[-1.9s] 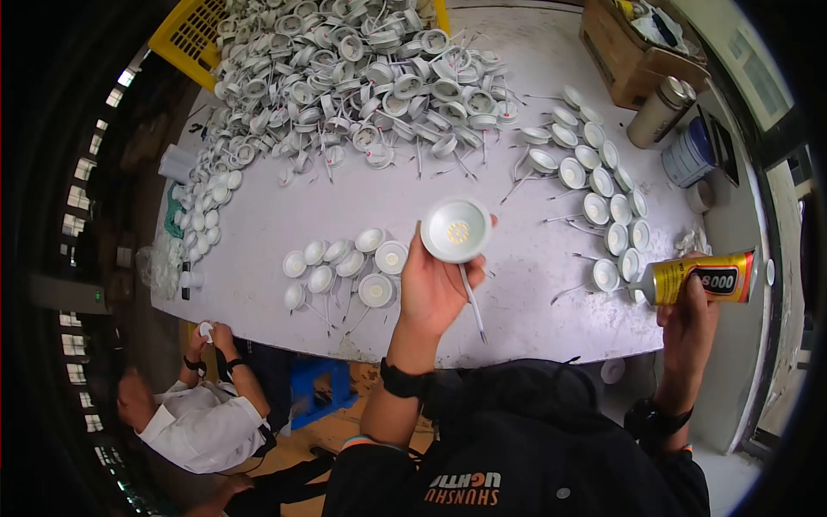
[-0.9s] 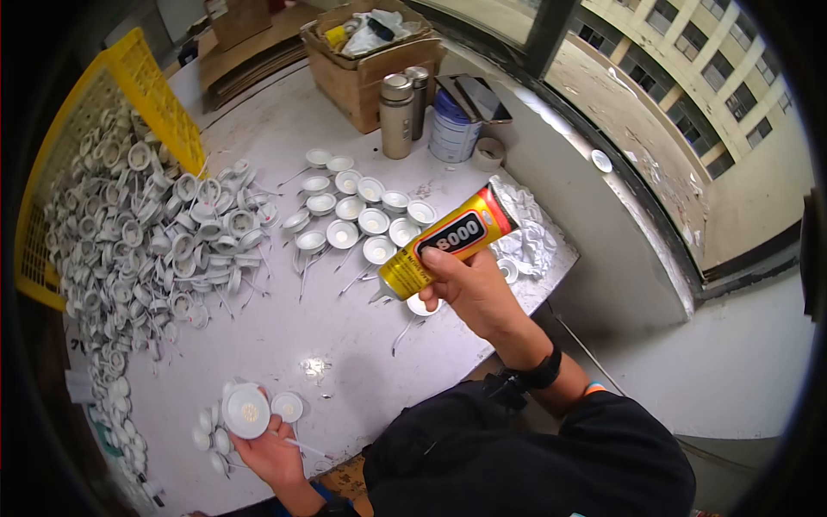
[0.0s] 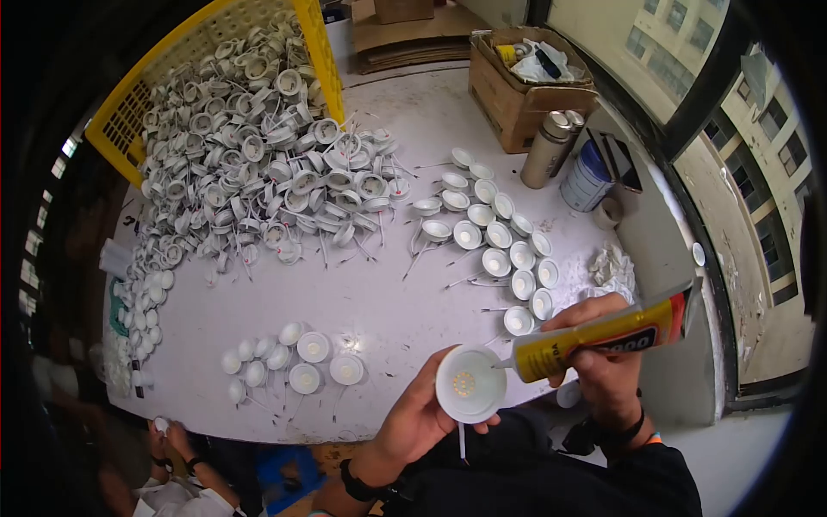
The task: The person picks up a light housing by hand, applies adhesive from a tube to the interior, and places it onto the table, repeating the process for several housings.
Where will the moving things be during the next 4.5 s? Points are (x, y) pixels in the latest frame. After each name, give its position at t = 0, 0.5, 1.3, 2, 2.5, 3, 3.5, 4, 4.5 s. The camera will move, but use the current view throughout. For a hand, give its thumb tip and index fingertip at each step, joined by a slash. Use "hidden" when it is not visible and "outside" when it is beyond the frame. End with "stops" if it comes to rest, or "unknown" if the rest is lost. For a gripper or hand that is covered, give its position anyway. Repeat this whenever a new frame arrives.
yellow adhesive tube: (597, 337) (581, 346) (569, 383) (537, 335) (582, 300) (588, 315) (652, 306) (669, 302) (664, 297)
white light housing with wire: (470, 384) (478, 388) (468, 382) (457, 376) (254, 395) stops
left hand: (425, 370)/(468, 354) (434, 374)/(477, 354) (424, 372)/(466, 350) (413, 359)/(464, 351) (240, 403)/(256, 389) (254, 404)/(244, 397) (456, 322)/(458, 325) (512, 316)/(501, 321) (501, 320)/(490, 320)
right hand: (571, 358)/(575, 317) (537, 371)/(550, 325) (533, 389)/(543, 356) (498, 355)/(505, 318) (574, 298)/(568, 292) (580, 316)/(575, 314) (650, 303)/(641, 301) (671, 297)/(662, 298) (662, 295)/(652, 294)

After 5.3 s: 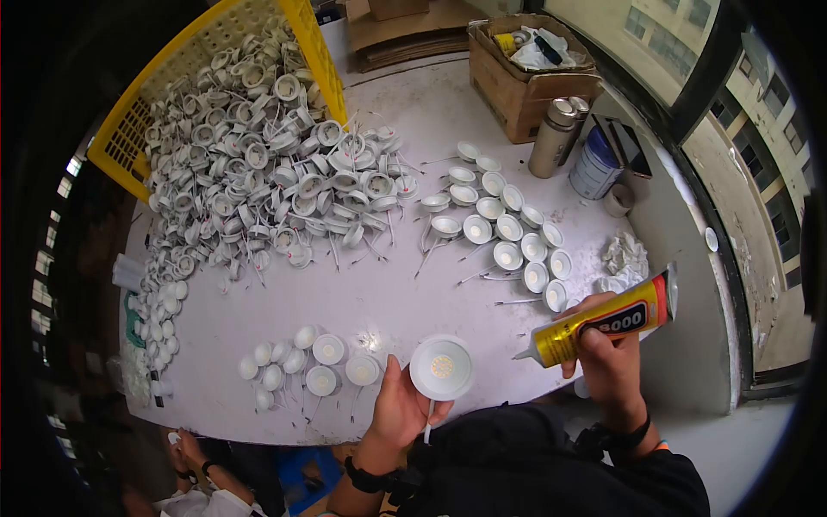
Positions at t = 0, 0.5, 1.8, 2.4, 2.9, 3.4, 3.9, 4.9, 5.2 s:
yellow adhesive tube: (601, 323) (574, 351) (559, 374) (570, 378) (533, 340) (571, 301) (608, 311) (659, 279) (652, 279)
white light housing with wire: (442, 367) (473, 386) (485, 390) (465, 380) (463, 380) (267, 401) (258, 404) stops
white light housing with wire: (446, 225) (446, 225) (446, 225) (446, 225) (446, 225) (446, 225) (446, 225) (449, 225) (442, 248)
left hand: (398, 356)/(445, 360) (436, 373)/(482, 359) (443, 374)/(496, 370) (424, 368)/(473, 366) (413, 363)/(471, 360) (257, 410)/(271, 399) (243, 404)/(245, 410) (442, 227)/(432, 240) (441, 254)/(445, 261)
right hand: (587, 335)/(579, 311) (529, 372)/(541, 331) (514, 391)/(523, 353) (527, 403)/(529, 371) (495, 361)/(498, 330) (558, 306)/(559, 291) (597, 313)/(590, 307) (653, 275)/(650, 277) (645, 278)/(641, 274)

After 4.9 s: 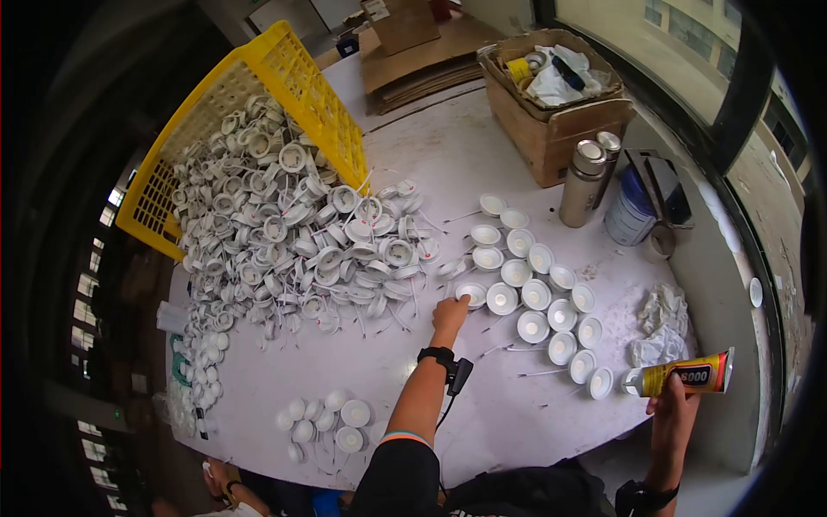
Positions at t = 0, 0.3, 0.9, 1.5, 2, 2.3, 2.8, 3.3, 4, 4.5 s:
yellow adhesive tube: (682, 376) (670, 387) (547, 483) (522, 507) (524, 507) (512, 516) outside (505, 493) (565, 443) hidden
white light housing with wire: (472, 295) (453, 338) (424, 481) (447, 501) (449, 505) (450, 504) (444, 492) (446, 499) (305, 448) (289, 447)
left hand: (465, 295)/(457, 305) (455, 339)/(460, 343) (386, 455)/(430, 448) (416, 483)/(469, 467) (417, 490)/(471, 470) (416, 489)/(472, 471) (409, 478)/(455, 461) (414, 480)/(470, 469) (292, 456)/(306, 447) (279, 449)/(285, 449)
right hand: (676, 374)/(675, 370) (661, 388)/(661, 376) (525, 492)/(529, 466) (482, 508)/(498, 484) (482, 508)/(494, 485) (469, 512)/(478, 496) outside/(481, 512) (465, 506)/(470, 483) (547, 448)/(556, 422) unknown

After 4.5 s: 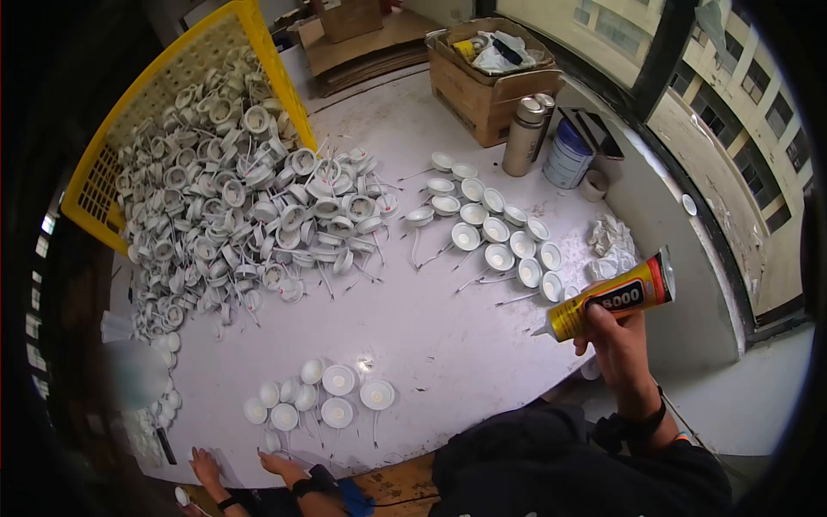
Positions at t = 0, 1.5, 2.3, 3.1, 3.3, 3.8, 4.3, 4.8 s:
yellow adhesive tube: hidden (636, 254) (607, 313) (606, 321) (610, 331) (596, 324) (568, 302) (561, 298)
white light housing with wire: (467, 237) (454, 276) (518, 362) (525, 361) (514, 359) (512, 362) (406, 376) (275, 448)
left hand: (258, 452)/(263, 453) (450, 284)/(461, 284) (477, 360)/(495, 334) (489, 359)/(503, 335) (479, 357)/(492, 332) (477, 358)/(495, 334) (368, 388)/(399, 361) (264, 457)/(274, 448)

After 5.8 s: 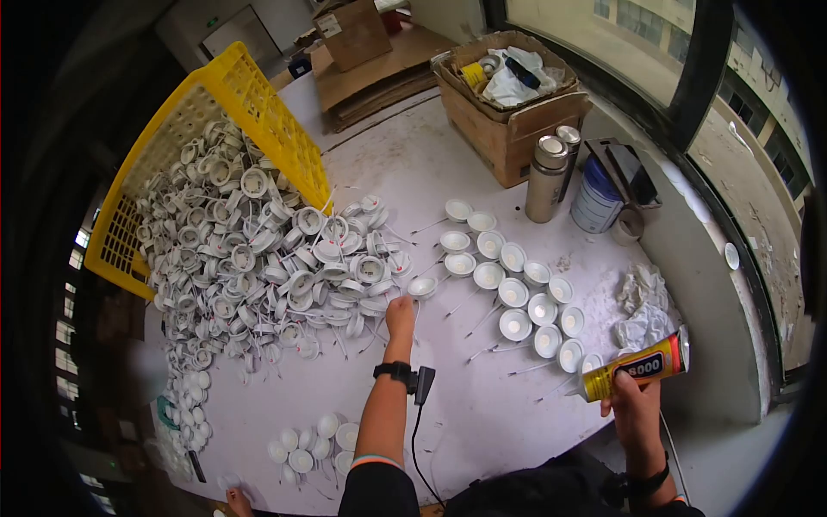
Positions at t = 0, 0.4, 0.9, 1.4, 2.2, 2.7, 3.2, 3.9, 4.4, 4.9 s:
yellow adhesive tube: (633, 368) (627, 354) (598, 409) (564, 464) outside outside outside (490, 501) (541, 434) (575, 459)
white light housing with wire: (421, 286) (422, 294) (406, 412) (395, 483) (446, 516) outside (443, 513) (439, 498) (297, 485) (285, 477)
left hand: (405, 294)/(406, 296) (411, 294)/(410, 306) (396, 404)/(406, 397) (356, 471)/(393, 463) (410, 506)/(455, 486) (416, 514)/(463, 488) (404, 508)/(449, 484) (393, 489)/(440, 482) (287, 494)/(299, 484) (282, 482)/(278, 483)
right hand: (620, 375)/(618, 363) (616, 359)/(614, 350) (584, 418)/(579, 400) (548, 477)/(546, 451) outside/(494, 504) outside/(482, 511) outside (459, 511)/(460, 486) (530, 437)/(530, 422) (566, 462)/(566, 448)

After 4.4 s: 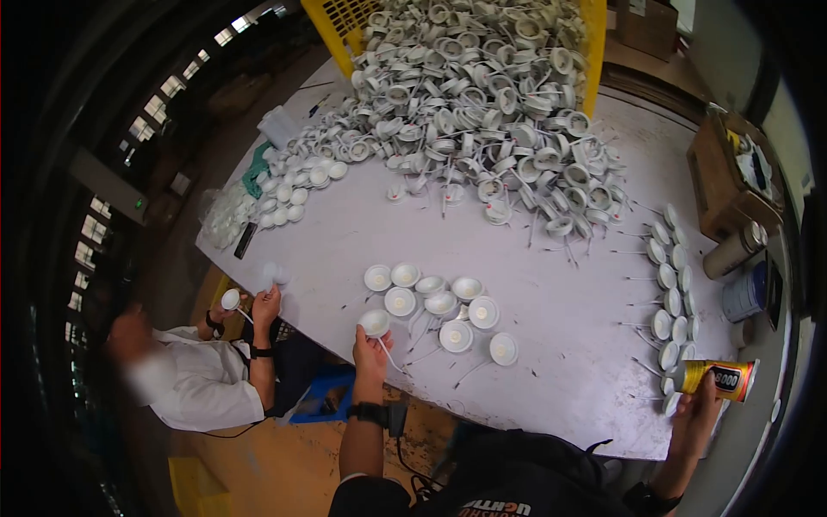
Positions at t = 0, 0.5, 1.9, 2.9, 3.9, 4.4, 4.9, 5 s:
yellow adhesive tube: (715, 379) (730, 403) (749, 417) (731, 403) (714, 423) (719, 426) (718, 386) (719, 379)
white light housing with wire: (375, 323) (367, 308) (367, 308) hidden hidden hidden hidden hidden
white light housing with wire: (662, 324) (662, 324) (645, 325) (636, 392) (654, 407) (649, 399) (651, 397) (642, 395)
left hand: (358, 325)/(374, 324) (359, 310)/(347, 308) (641, 327)/(635, 321) (615, 369)/(639, 372) (638, 384)/(653, 385) (630, 374)/(646, 375) (629, 372)/(652, 382) (618, 366)/(640, 374)
right hand: (713, 374)/(708, 369) (729, 399)/(725, 396) (749, 412)/(744, 409) (717, 404)/(724, 385) (689, 417)/(710, 390) (694, 427)/(709, 403) (695, 391)/(706, 371) (702, 381)/(707, 362)

